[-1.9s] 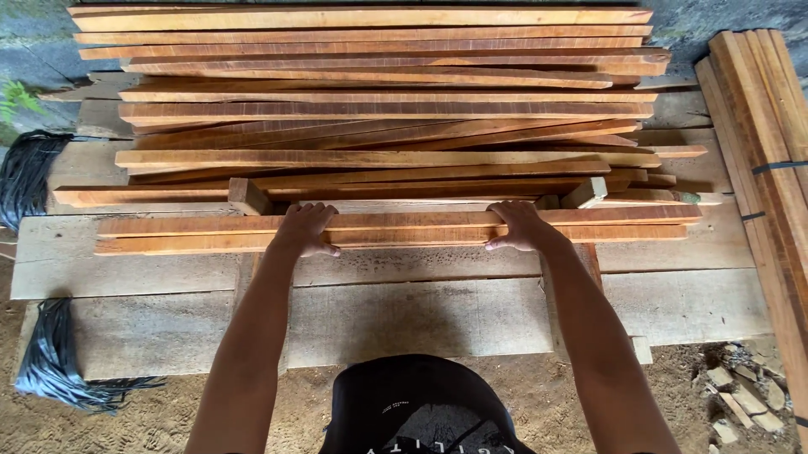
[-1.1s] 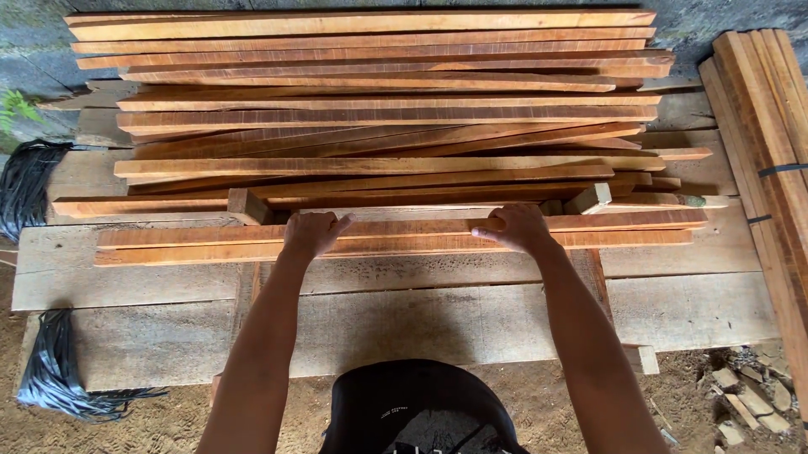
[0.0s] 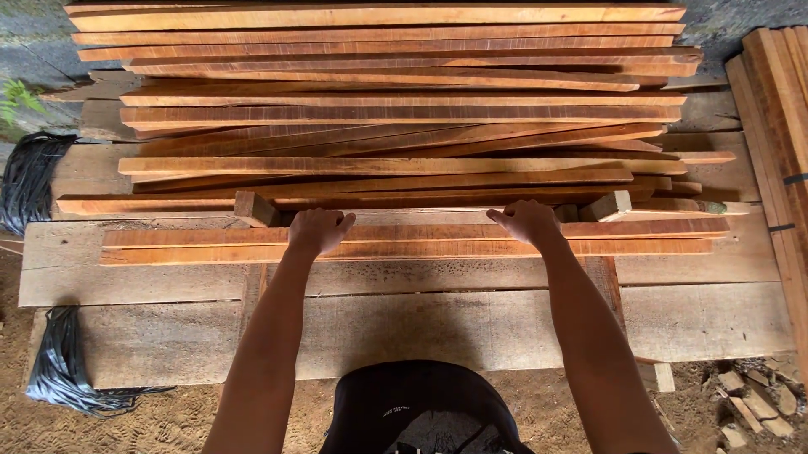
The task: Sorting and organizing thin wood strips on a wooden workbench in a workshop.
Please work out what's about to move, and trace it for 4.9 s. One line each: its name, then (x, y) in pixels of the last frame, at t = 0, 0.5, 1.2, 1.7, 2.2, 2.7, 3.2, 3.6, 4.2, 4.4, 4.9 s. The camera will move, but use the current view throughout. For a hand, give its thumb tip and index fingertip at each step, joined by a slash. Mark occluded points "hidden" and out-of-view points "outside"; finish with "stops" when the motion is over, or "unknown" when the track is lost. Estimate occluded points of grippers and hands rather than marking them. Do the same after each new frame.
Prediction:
pale brown wood strip: (403, 100) (403, 100) (401, 102) (401, 121) (406, 138) (399, 140) (401, 141) (398, 131) stops
wood strip with dark saw marks: (400, 115) (400, 115) (399, 123) (402, 142) (403, 162) (399, 164) (399, 164) (399, 164) hidden hidden hidden
yellowish wood strip: (377, 16) (377, 16) (377, 16) (377, 16) (377, 16) (377, 16) (377, 16) (377, 16) (384, 45) (394, 143) (394, 143)
left hand: (352, 219)/(335, 237) (350, 199)/(343, 215) (341, 125)/(334, 100) (341, 137)/(328, 129) (344, 154)/(335, 129) (347, 160)/(334, 135) (349, 158)/(334, 142) (328, 115)/(315, 119) (334, 43)/(312, 32) (326, 42)/(314, 28) (336, 82)/(311, 60)
right hand: (488, 217)/(505, 234) (502, 197)/(506, 200) (492, 127)/(500, 107) (482, 138)/(500, 125) (485, 158)/(498, 140) (478, 168)/(499, 141) (477, 166)/(496, 145) (496, 125)/(504, 112) (483, 50)/(500, 27) (481, 52)/(496, 28) (479, 86)/(500, 53)

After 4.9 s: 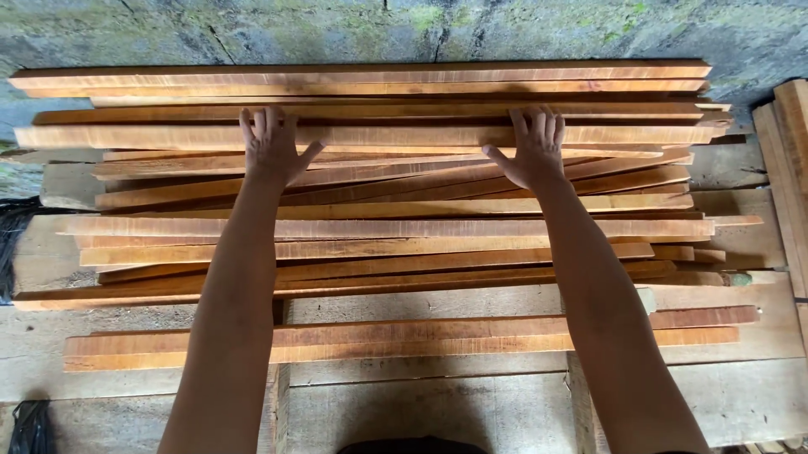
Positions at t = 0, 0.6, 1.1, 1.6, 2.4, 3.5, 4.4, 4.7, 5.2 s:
light orange wood strip: (366, 135) (345, 205) stops
reddish-brown wood strip: hidden hidden (427, 129) (425, 145) (405, 192) (418, 299) (383, 351) (383, 348) (380, 343)
tan wood strip: (369, 111) (385, 129) (382, 187) stops
left hand: (323, 143)/(293, 117) (330, 151)/(303, 126) (316, 167)/(293, 139) (315, 161)/(297, 141) (269, 170)/(262, 159) (293, 288)/(258, 255) (297, 335)/(275, 309) (297, 334)/(281, 310) (290, 329)/(287, 308)
right hand: (489, 149)/(513, 111) (487, 134)/(516, 125) (488, 142)/(517, 112) (486, 153)/(507, 129) (525, 182)/(531, 174) (524, 263)/(550, 243) (492, 330)/(505, 317) (490, 328)/(500, 315) (496, 322)/(499, 310)

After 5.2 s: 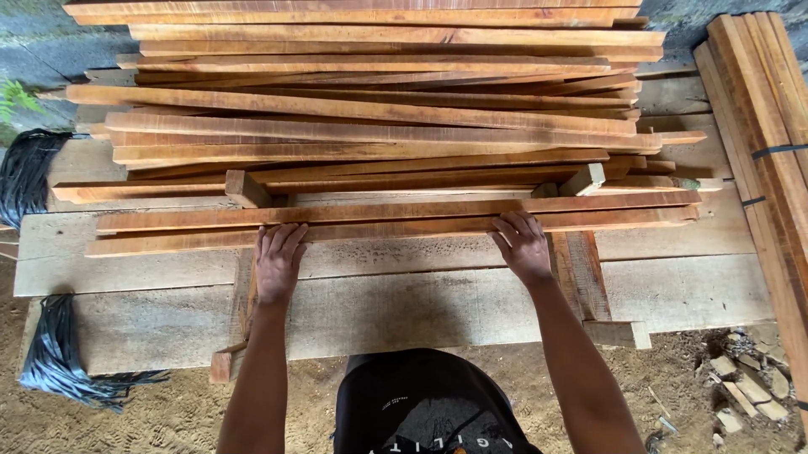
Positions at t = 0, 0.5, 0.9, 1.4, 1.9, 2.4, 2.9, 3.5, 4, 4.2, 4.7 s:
reddish-brown wood strip: (393, 230) (396, 218) (401, 226) (401, 231) (398, 239) (398, 245) (400, 239) (398, 246) (399, 248) (403, 242) (423, 229)
left hand: (310, 243)/(307, 225) (323, 238)/(310, 204) (371, 245)/(348, 213) (373, 254)/(352, 221) (401, 253)/(383, 219) (330, 263)/(322, 229) (333, 259)/(328, 222) (339, 259)/(335, 217) (345, 260)/(339, 220) (347, 260)/(339, 219) (353, 226)/(333, 221)
right hand: (490, 231)/(493, 220) (488, 228)/(503, 188) (465, 241)/(478, 209) (466, 249)/(483, 219) (423, 251)/(432, 217) (498, 255)/(509, 221) (511, 254)/(513, 218) (515, 254)/(514, 209) (506, 255)/(510, 212) (505, 253)/(510, 211) (493, 213)/(506, 217)

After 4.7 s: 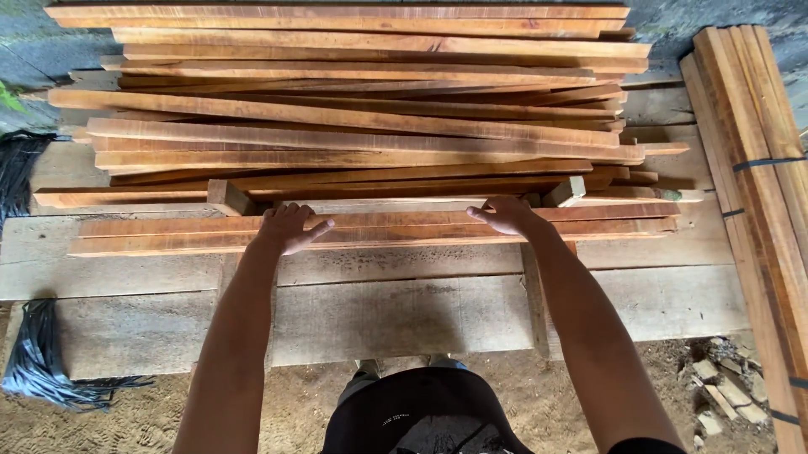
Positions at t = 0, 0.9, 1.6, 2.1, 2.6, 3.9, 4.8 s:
light orange wood strip: (336, 116) (338, 126) (359, 119) (361, 124) (390, 150) (391, 232) (404, 245)
left hand: (330, 223)/(311, 219) (288, 141)/(285, 133) (286, 144)/(279, 117) (296, 136)/(285, 120) (323, 169)/(314, 139) (337, 248)/(314, 230) (341, 257)/(333, 238)
right hand: (468, 211)/(482, 216) (482, 154)/(490, 137) (498, 137)/(511, 114) (537, 127)/(541, 121) (537, 164)/(537, 139) (496, 240)/(505, 218) (484, 252)/(495, 232)

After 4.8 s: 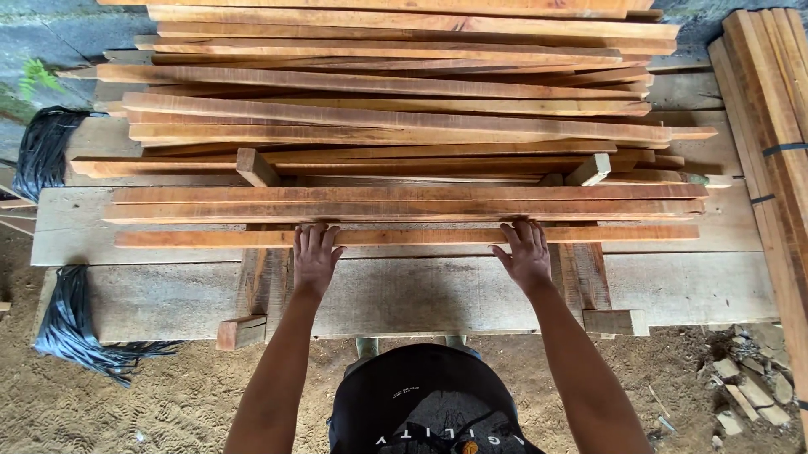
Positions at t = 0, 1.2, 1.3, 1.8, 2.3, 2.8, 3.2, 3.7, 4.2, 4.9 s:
pale brown wood strip: (396, 120) (396, 120) (396, 120) (396, 120) (396, 120) (396, 120) (396, 120) (396, 120) (396, 120) (388, 99)
left hand: (345, 247)/(337, 227) (327, 251)/(320, 238) (327, 248)/(321, 236) (323, 247)/(320, 228) (315, 236)/(318, 223) (358, 227)/(348, 189) (364, 225)/(351, 186) (368, 226)/(353, 187) (351, 187)/(340, 189) (321, 144)/(316, 135)
right hand: (492, 246)/(503, 225) (506, 248)/(511, 239) (503, 243)/(509, 234) (500, 240)/(502, 228) (502, 232)/(501, 222) (479, 223)/(496, 189) (483, 227)/(489, 190) (473, 224)/(487, 190) (477, 186)/(484, 188) (478, 152)/(482, 146)

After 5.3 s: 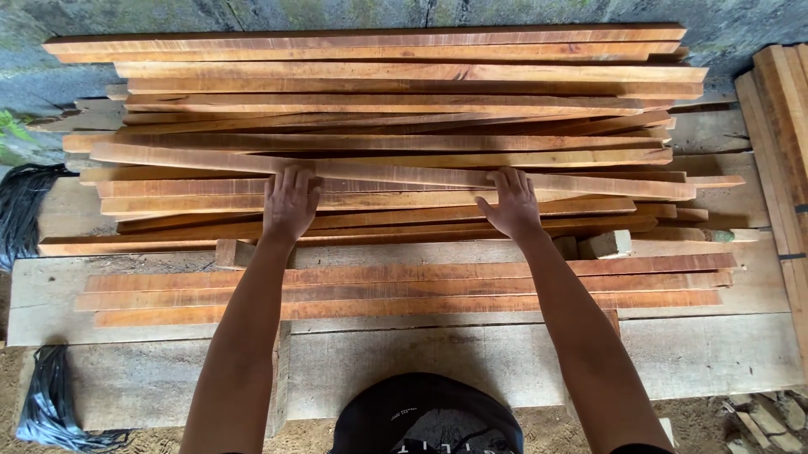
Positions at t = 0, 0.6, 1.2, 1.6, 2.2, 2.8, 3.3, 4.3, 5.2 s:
pale brown wood strip: (391, 174) (388, 184) (383, 191) (402, 205) (399, 238) (404, 265) (405, 291) stops
left hand: (318, 190)/(310, 172) (312, 189)/(303, 170) (307, 191)/(300, 182) (318, 212)/(302, 194) (311, 249)/(290, 228) (310, 271)/(287, 251) (324, 299)/(301, 280) (320, 307)/(313, 289) (320, 303)/(310, 284)
right hand: (481, 200)/(490, 173) (490, 198)/(501, 174) (504, 206)/(510, 179) (533, 206)/(540, 193) (549, 246)/(556, 228) (531, 272)/(551, 250) (522, 292)/(541, 269) (511, 302)/(519, 290) (515, 295)/(525, 279)

